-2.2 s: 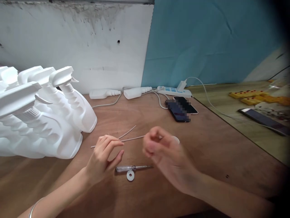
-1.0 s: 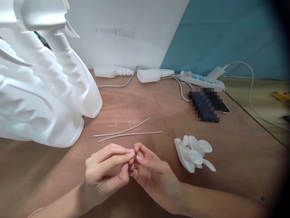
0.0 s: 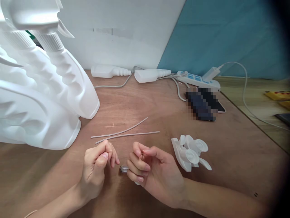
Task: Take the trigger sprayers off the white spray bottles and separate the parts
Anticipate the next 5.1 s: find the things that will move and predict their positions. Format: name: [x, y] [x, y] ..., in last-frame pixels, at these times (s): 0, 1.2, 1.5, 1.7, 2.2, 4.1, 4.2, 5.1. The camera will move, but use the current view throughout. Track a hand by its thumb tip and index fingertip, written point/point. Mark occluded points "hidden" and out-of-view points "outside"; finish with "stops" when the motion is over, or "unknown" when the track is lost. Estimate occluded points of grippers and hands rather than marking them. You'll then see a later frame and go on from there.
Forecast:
white plastic bottle: [79, 87] [79, 87] [79, 87] [79, 87] [79, 87] hidden [83, 89] [151, 123]
white trigger sprayer: [40, 16] [40, 16] [40, 16] [40, 16] [40, 16] hidden [87, 12] outside
left hand: [109, 150]/[108, 167] [127, 156]/[123, 159] [126, 157]/[122, 161] [126, 157]/[122, 163] [126, 155]/[122, 163] [127, 165]/[128, 164] [126, 161]/[126, 160] [121, 113]/[129, 117]
right hand: [143, 152]/[144, 158] [130, 162]/[130, 155] [127, 163]/[128, 163] [127, 161]/[128, 162] [128, 156]/[126, 160] unknown

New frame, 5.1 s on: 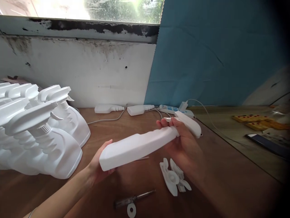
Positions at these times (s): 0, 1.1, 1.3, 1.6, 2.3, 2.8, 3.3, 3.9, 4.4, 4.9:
white plastic bottle: [135, 148] [106, 116] [106, 116] [103, 117] stops
white trigger sprayer: [187, 124] outside [251, 114] [171, 128] [110, 167] [95, 200] [53, 197] [103, 167] [118, 166] [120, 165]
clear-handled screwdriver: [132, 199] [132, 199] [132, 199] [132, 199] [132, 199] [132, 199] [132, 199] [123, 205] [133, 203] [138, 192]
thin plastic dip tube: hidden [222, 124] [226, 134] [235, 157] [157, 162] [148, 167] [139, 155] [127, 161] stops
left hand: [114, 142]/[120, 145] [102, 114]/[102, 116] [101, 114]/[99, 115] [108, 121]/[109, 121] [119, 169]/[121, 169] [100, 199]/[104, 185] [80, 186]/[78, 171] [108, 160]/[110, 160] [124, 157]/[124, 165] [125, 155]/[124, 164]
right hand: [170, 118]/[173, 121] [283, 103]/[272, 123] unknown

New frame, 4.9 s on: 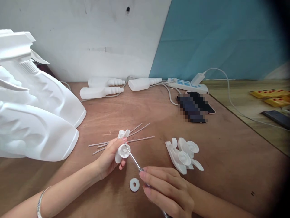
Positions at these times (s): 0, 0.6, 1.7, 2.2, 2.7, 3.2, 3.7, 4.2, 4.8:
white trigger sprayer: [123, 148] [125, 149] [129, 158] [131, 154] [145, 133] [163, 121] [168, 152] [170, 156] [176, 129]
clear-handled screwdriver: [143, 172] [161, 171] [157, 159] [158, 172] [161, 188] [144, 174] [187, 171] [230, 167] [206, 137]
white ring washer: hidden hidden hidden [130, 168] [130, 175] stops
white trigger sprayer: [178, 156] [178, 156] [178, 156] [178, 156] [178, 156] [178, 156] [178, 156] [178, 156] [184, 131]
white trigger sprayer: [191, 152] [191, 152] [191, 152] [191, 152] [191, 152] [191, 152] [191, 152] [191, 152] [193, 128]
left hand: [128, 137]/[127, 145] [130, 140]/[124, 154] [140, 157]/[135, 158] [131, 158]/[124, 160] [152, 130]/[143, 136] [170, 118]/[163, 116] [178, 145]/[168, 143] [168, 164]/[168, 144] [183, 143]/[177, 125]
right hand: [150, 191]/[146, 193] [157, 169]/[155, 171] [156, 152]/[161, 153] [155, 171]/[158, 171] [164, 192]/[166, 196] [169, 199]/[168, 211] unknown

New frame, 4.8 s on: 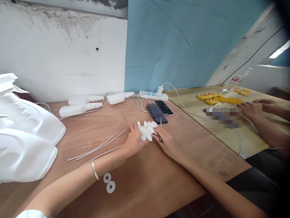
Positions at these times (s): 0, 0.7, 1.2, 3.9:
white plastic bottle: [26, 156] [26, 156] [33, 153] [88, 116]
white trigger sprayer: hidden outside outside [115, 160]
clear-handled screwdriver: [160, 133] [127, 153] [105, 166] [85, 152]
left hand: [147, 141]/[142, 128] [55, 158]/[35, 149] [34, 170]/[13, 168] [93, 124]/[88, 120]
right hand: [153, 136]/[151, 133] [131, 168]/[125, 168] [119, 192]/[110, 181] [130, 156]/[120, 153]

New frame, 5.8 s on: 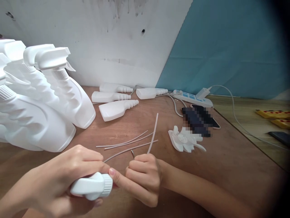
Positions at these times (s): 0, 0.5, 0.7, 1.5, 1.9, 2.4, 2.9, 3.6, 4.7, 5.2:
white trigger sprayer: hidden hidden hidden [122, 166] [129, 164] [129, 163] [127, 161] [127, 159] [129, 166] [128, 164]
clear-handled screwdriver: [133, 154] [133, 154] [133, 154] [133, 154] [148, 177] [151, 152] [117, 140] [120, 145] [135, 139] [126, 148]
thin plastic dip tube: [150, 148] [150, 149] [148, 140] [132, 141] stops
right hand: [117, 182]/[114, 171] [109, 180]/[110, 168] [130, 140]/[132, 145] [136, 160]/[137, 155] [155, 186]/[156, 182] [166, 163]/[164, 158] [139, 156]/[144, 156] [136, 156]/[146, 167] [142, 133]/[152, 139] [140, 157]/[154, 172]

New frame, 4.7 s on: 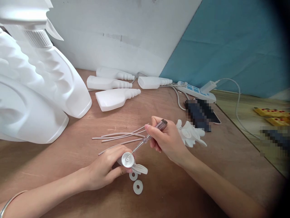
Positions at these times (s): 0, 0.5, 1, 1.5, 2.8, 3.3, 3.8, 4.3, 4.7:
clear-handled screwdriver: [149, 137] [156, 168] [152, 143] [153, 147] [164, 171] [156, 186] [159, 142] hidden [163, 139]
left hand: [131, 168]/[132, 164] [132, 165]/[133, 160] [130, 166]/[131, 162] [131, 166]/[132, 163] [131, 167]/[132, 162] [130, 167]/[133, 158] [126, 163]/[132, 164] [128, 164]/[131, 157] [130, 170]/[134, 161]
right hand: [146, 126]/[158, 133] [146, 155]/[165, 175] [147, 133]/[163, 144] [149, 137]/[167, 147] [152, 156]/[178, 177] [146, 174]/[163, 203] [151, 133]/[167, 144] [150, 167]/[173, 193] [151, 128]/[164, 135]

